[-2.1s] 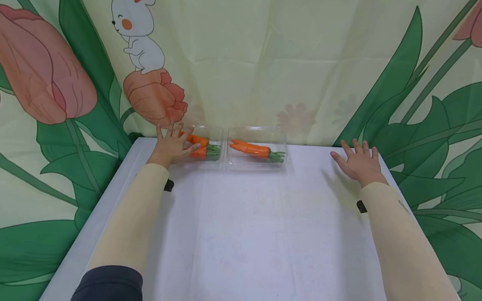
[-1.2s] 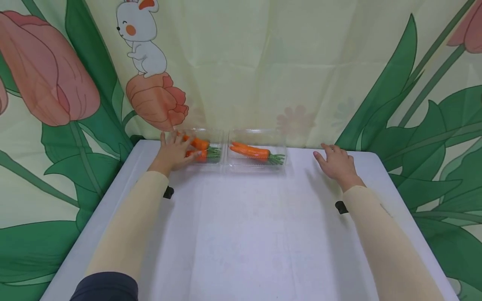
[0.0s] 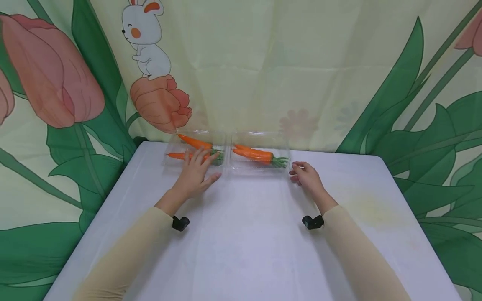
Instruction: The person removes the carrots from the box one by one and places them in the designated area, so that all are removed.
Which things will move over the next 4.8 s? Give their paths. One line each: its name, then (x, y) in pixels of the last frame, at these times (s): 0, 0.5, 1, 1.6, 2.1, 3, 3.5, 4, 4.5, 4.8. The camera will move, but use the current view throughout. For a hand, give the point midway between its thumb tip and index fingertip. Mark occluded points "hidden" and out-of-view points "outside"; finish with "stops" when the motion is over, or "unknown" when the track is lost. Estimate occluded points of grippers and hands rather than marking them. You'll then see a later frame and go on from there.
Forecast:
clear plastic clamshell box: (260, 155) (260, 156) (264, 164) (266, 176) (268, 184) (269, 196) (269, 197) (266, 196) stops
orange carrot with thin root tip: (258, 156) (258, 157) (262, 166) (263, 178) (266, 188) (266, 199) stops
orange carrot with green top: (251, 150) (251, 150) (255, 158) (259, 170) (261, 178) (261, 188) (260, 190) stops
left hand: (221, 164) (223, 179) (224, 185) (229, 189) (230, 194) (232, 209) (232, 210) stops
right hand: (296, 164) (296, 167) (301, 174) (300, 195) (306, 206) (309, 206) (310, 212) (309, 212) (306, 214) (306, 216)

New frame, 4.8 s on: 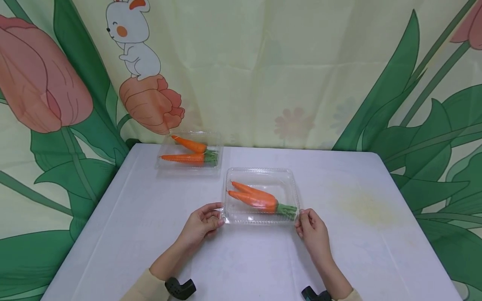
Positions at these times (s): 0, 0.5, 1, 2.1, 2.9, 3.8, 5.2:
clear plastic clamshell box: (260, 198) (262, 199) (261, 201) (262, 205) (263, 208) stops
orange carrot with green top: (252, 191) (251, 192) (252, 195) (251, 203) (247, 208) stops
left hand: (226, 216) (229, 222) (222, 211) (225, 202) stops
right hand: (303, 216) (304, 215) (304, 219) (307, 201) (311, 166) (302, 158) (296, 183)

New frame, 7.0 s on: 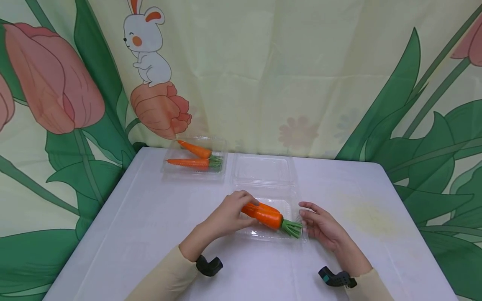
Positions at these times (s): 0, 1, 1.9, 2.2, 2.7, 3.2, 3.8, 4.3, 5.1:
orange carrot with thin root tip: (264, 217) (264, 217) (269, 215) (270, 214) (268, 214) (267, 217) (263, 218) (255, 218) (241, 216)
left hand: (260, 215) (281, 227) (286, 223) (286, 218) (284, 211) (279, 202) (268, 198) (259, 198) (242, 198)

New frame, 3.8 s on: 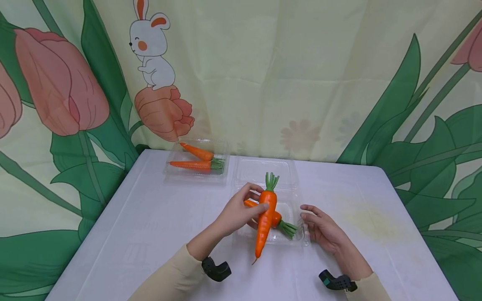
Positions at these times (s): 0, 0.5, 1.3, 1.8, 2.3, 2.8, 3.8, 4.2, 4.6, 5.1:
orange carrot with thin root tip: (264, 220) (256, 220) (243, 218) (234, 219) (228, 219) (224, 218) (221, 222) (222, 222) (228, 222) (228, 221)
left hand: (269, 200) (261, 200) (244, 200) (236, 201) (230, 200) (224, 200) (221, 206) stops

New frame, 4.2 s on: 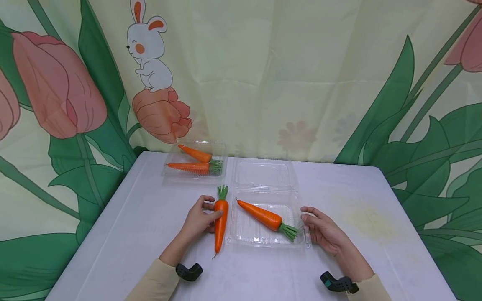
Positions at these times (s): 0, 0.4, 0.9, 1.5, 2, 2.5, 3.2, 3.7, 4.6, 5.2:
left hand: (221, 208) (220, 207) (218, 206) (220, 201) (228, 195) (249, 196) (277, 223) (277, 225) (275, 220) (276, 220)

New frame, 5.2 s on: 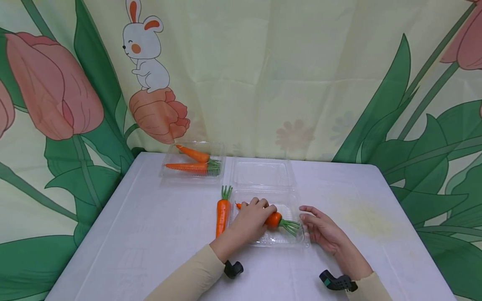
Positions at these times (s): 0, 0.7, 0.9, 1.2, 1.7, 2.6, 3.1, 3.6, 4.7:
orange carrot with green top: (264, 215) (261, 212) (260, 209) (258, 206) (255, 200) (242, 206) (225, 212) (213, 217) (209, 223)
left hand: (275, 220) (272, 215) (271, 212) (269, 205) (261, 191) (244, 187) (228, 193) (216, 199) (212, 208)

